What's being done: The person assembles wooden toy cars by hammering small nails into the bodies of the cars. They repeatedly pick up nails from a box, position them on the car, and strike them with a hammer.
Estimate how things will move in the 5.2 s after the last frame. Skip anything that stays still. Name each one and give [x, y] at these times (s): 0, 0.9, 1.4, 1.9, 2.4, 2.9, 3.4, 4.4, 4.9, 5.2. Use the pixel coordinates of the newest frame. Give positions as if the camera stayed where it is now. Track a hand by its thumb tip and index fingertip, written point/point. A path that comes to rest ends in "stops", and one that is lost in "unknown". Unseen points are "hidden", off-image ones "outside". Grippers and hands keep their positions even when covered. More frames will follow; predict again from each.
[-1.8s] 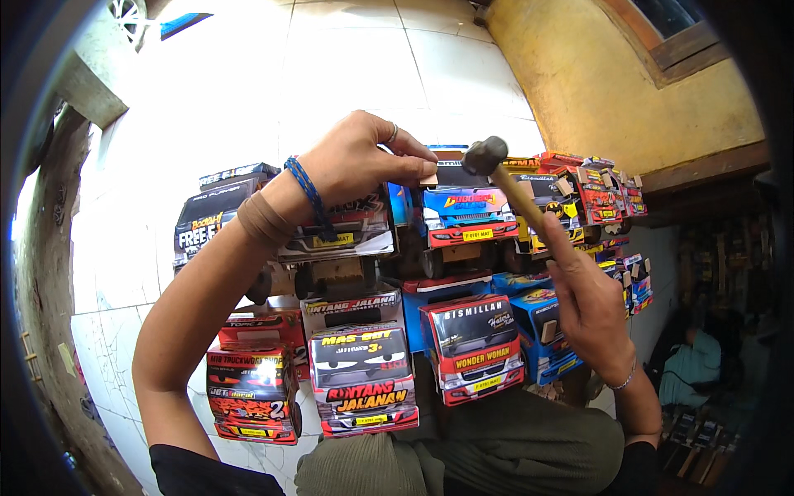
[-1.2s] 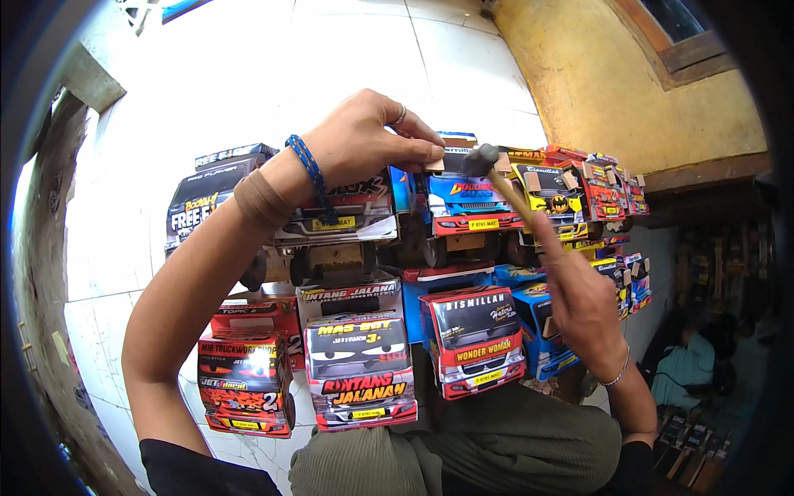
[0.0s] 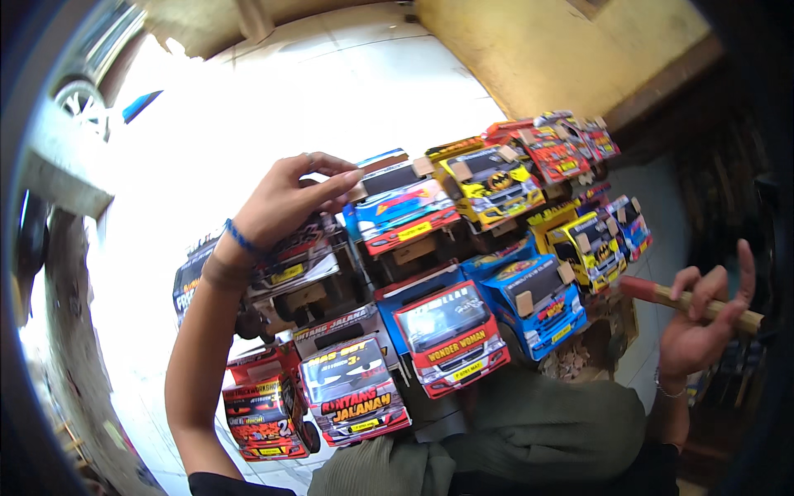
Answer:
hammer with wooden handle: [695, 305] [578, 362] [584, 366] [600, 375] [653, 351] [660, 326] [667, 291] [596, 328] [530, 338] [526, 337]
small wooden mirror piece: hidden hidden hidden [577, 370] [620, 349] [490, 243] [484, 298] stops
left hand: [354, 178]/[355, 176] [289, 161]/[288, 151] [283, 149]/[282, 140] [302, 155]/[306, 139] [609, 383]/[642, 305] [473, 291]/[477, 221] [484, 308]/[477, 295] stops
right hand: [747, 311]/[737, 232] [575, 370]/[577, 366] [578, 374]/[580, 369] [585, 375]/[583, 381] [636, 365]/[623, 365] [717, 260]/[689, 225] [684, 280]/[649, 258] [593, 360]/[591, 316] [565, 366]/[545, 330] [562, 364]/[540, 328]

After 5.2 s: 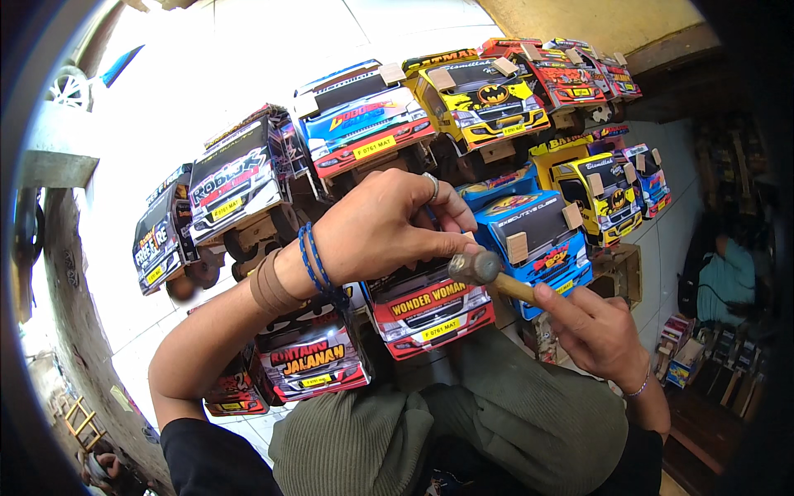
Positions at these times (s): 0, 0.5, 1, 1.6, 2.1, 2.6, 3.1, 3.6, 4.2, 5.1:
hammer with wooden handle: [519, 290] [530, 284] [531, 279] [528, 278] [524, 280] [510, 283] [509, 290] [523, 290] [519, 286] [653, 322]
small wooden mirror piece: [469, 237] [468, 233] [467, 231] [467, 228] [468, 229] [470, 231] [466, 228] [466, 227] [465, 226] [408, 228]
left hand: [471, 247]/[463, 232] [467, 237]/[466, 229] [464, 238]/[464, 226] [465, 235]/[462, 225] [462, 233]/[465, 224] [476, 243]/[464, 228] [474, 240]/[465, 226] [472, 238]/[464, 225] [470, 237]/[466, 224] [419, 209]/[417, 194]
right hand: [559, 328]/[536, 283] [559, 322]/[546, 275] [558, 318]/[547, 271] [556, 318]/[545, 270] [555, 319]/[536, 272] [555, 314]/[528, 284] [557, 321]/[531, 288] [559, 320]/[531, 286] [566, 317]/[548, 278] [640, 296]/[643, 296]

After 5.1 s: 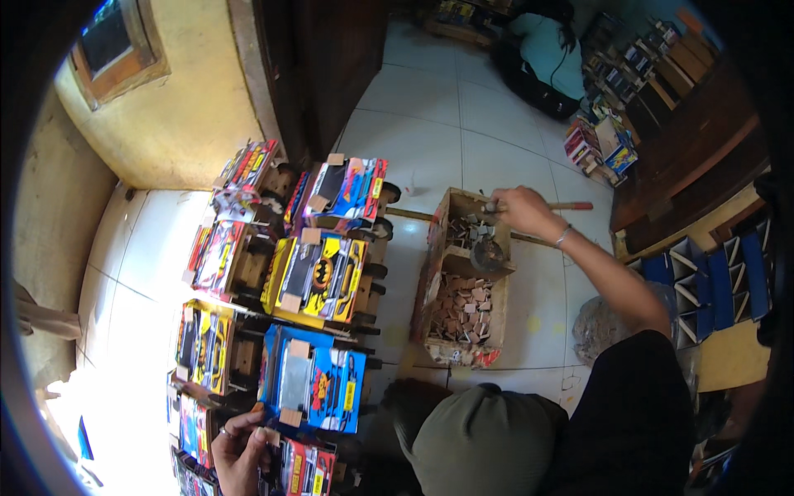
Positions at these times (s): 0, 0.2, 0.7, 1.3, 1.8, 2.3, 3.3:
hammer with wooden handle: [533, 206] [524, 229] [512, 238] [498, 220] [523, 228] [530, 228] [251, 442]
small wooden mirror piece: [270, 436] [267, 442] [256, 449] [252, 454] [258, 446] [263, 443] hidden
small wooden mirror piece: hidden hidden hidden [473, 236] [476, 227] [482, 211] [252, 474]
left hand: [259, 428]/[257, 413] [258, 433]/[256, 413] [244, 430]/[249, 416] [238, 430]/[245, 418] [240, 446]/[244, 420] [243, 446]/[245, 425] [262, 488]/[227, 453]
right hand: [497, 212]/[501, 205] [490, 227]/[493, 225] [473, 254]/[475, 252] [470, 237]/[482, 236] [488, 227]/[483, 233] [498, 225]/[479, 217] [255, 478]/[244, 463]

